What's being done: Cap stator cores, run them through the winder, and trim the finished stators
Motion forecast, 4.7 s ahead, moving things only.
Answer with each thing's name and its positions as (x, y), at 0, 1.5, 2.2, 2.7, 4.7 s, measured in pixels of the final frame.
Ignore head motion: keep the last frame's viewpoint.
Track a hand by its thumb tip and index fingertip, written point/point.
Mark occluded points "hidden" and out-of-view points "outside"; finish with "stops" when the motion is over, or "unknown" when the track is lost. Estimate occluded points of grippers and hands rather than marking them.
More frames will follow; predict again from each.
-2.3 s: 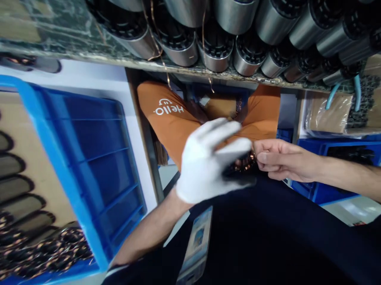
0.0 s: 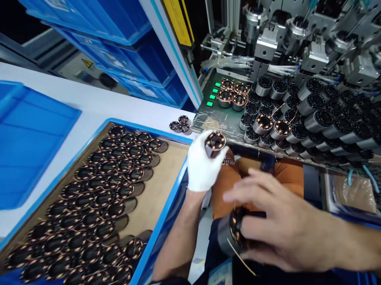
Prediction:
copper-wound stator: (215, 144) (230, 124) stops
copper-wound stator: (234, 231) (262, 176) (282, 184) (284, 192) (303, 200)
left hand: (229, 141)/(218, 126) (291, 181)/(272, 169) (292, 183)/(285, 180) (300, 203)/(289, 173) unknown
right hand: (236, 240)/(238, 229) (307, 214)/(295, 216) (308, 213)/(322, 226) (299, 198)/(294, 192) (308, 204)/(317, 215)

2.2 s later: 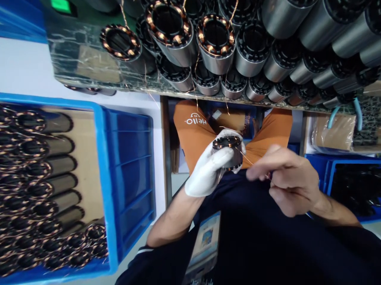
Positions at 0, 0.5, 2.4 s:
copper-wound stator: (228, 152) (231, 162) (256, 170)
left hand: (237, 150)/(240, 143) (259, 168)/(245, 132) unknown
right hand: (258, 187)/(277, 197) (251, 167)/(250, 158) (264, 171)/(278, 178)

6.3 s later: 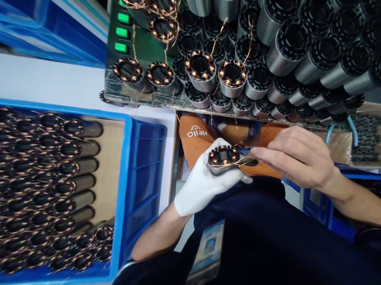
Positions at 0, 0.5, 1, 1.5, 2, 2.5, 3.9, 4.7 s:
copper-wound stator: (224, 158) (220, 164) (233, 163) (235, 157) (233, 169) (231, 169) (256, 174) (256, 183)
left hand: (247, 170)/(234, 160) (235, 168)/(230, 157) (254, 182)/(242, 148) (244, 157)/(246, 150) (255, 176)/(244, 144) (254, 174)/(239, 159) unknown
right hand: (260, 162)/(251, 164) (241, 237)/(241, 206) (247, 172)/(259, 185) (240, 193)/(249, 200) (243, 171)/(242, 162) (252, 147)/(256, 152) (265, 171)/(278, 180) (269, 183)/(287, 187)

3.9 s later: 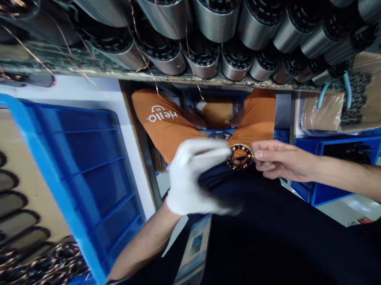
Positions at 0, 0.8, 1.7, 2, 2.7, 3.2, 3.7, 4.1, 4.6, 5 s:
copper-wound stator: (240, 157) (242, 167) outside outside outside outside stops
copper-wound stator: outside outside outside outside hidden (238, 132) (189, 151) (210, 155) (186, 137) (206, 137)
right hand: (250, 154)/(268, 161) (256, 167)/(278, 167) (270, 151)/(263, 137) (258, 172)/(251, 161) (242, 178)/(229, 173) (225, 51)/(194, 118) (213, 115)/(196, 93) (278, 178)/(270, 190) (232, 167)/(238, 167) (232, 160)/(247, 172)

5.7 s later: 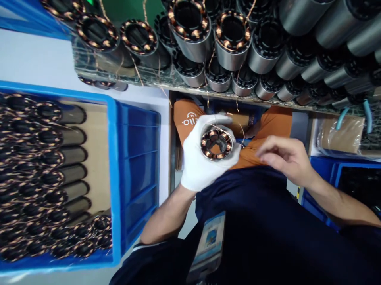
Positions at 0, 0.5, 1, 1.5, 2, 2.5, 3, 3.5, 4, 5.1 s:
copper-wound stator: (217, 143) (235, 156) (230, 156) (232, 155) (244, 175) (259, 168) (263, 174) (255, 174) (228, 161) (153, 2)
left hand: (243, 145)/(229, 122) (252, 156)/(238, 139) (251, 161)/(238, 146) (239, 152)/(238, 145) (257, 173)/(256, 158) unknown
right hand: (256, 161)/(255, 162) (236, 140)/(241, 142) (250, 157)/(245, 162) (259, 143)/(249, 134) (260, 167)/(271, 174) (268, 165)/(279, 173) (276, 187)/(279, 188) (287, 190)/(283, 176) (283, 168)/(279, 150) (262, 186)/(250, 175)

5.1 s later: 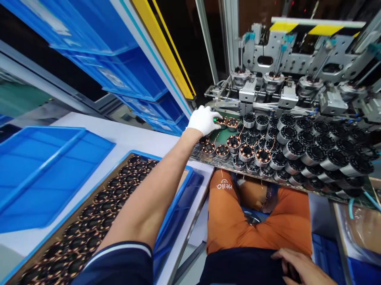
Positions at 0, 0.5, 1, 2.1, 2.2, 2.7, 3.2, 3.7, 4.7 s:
copper-wound stator: (219, 122) (219, 144) (258, 219) (252, 203) (260, 213) (253, 206) (253, 214) (260, 228) (264, 235)
left hand: (220, 126)/(221, 119) (223, 150)/(218, 147) (269, 232)/(258, 201) (276, 217)/(256, 198) (277, 227)/(261, 202) (261, 210)/(258, 204) (271, 223)/(262, 211) (278, 239)/(263, 216) (269, 242)/(269, 227)
right hand: outside/(271, 261) (270, 213)/(254, 211) (260, 198)/(256, 195) (282, 228)/(280, 234) (271, 223)/(277, 232) (276, 238)/(290, 256) (279, 235)/(286, 251) (261, 215)/(266, 220) (271, 235)/(281, 243)

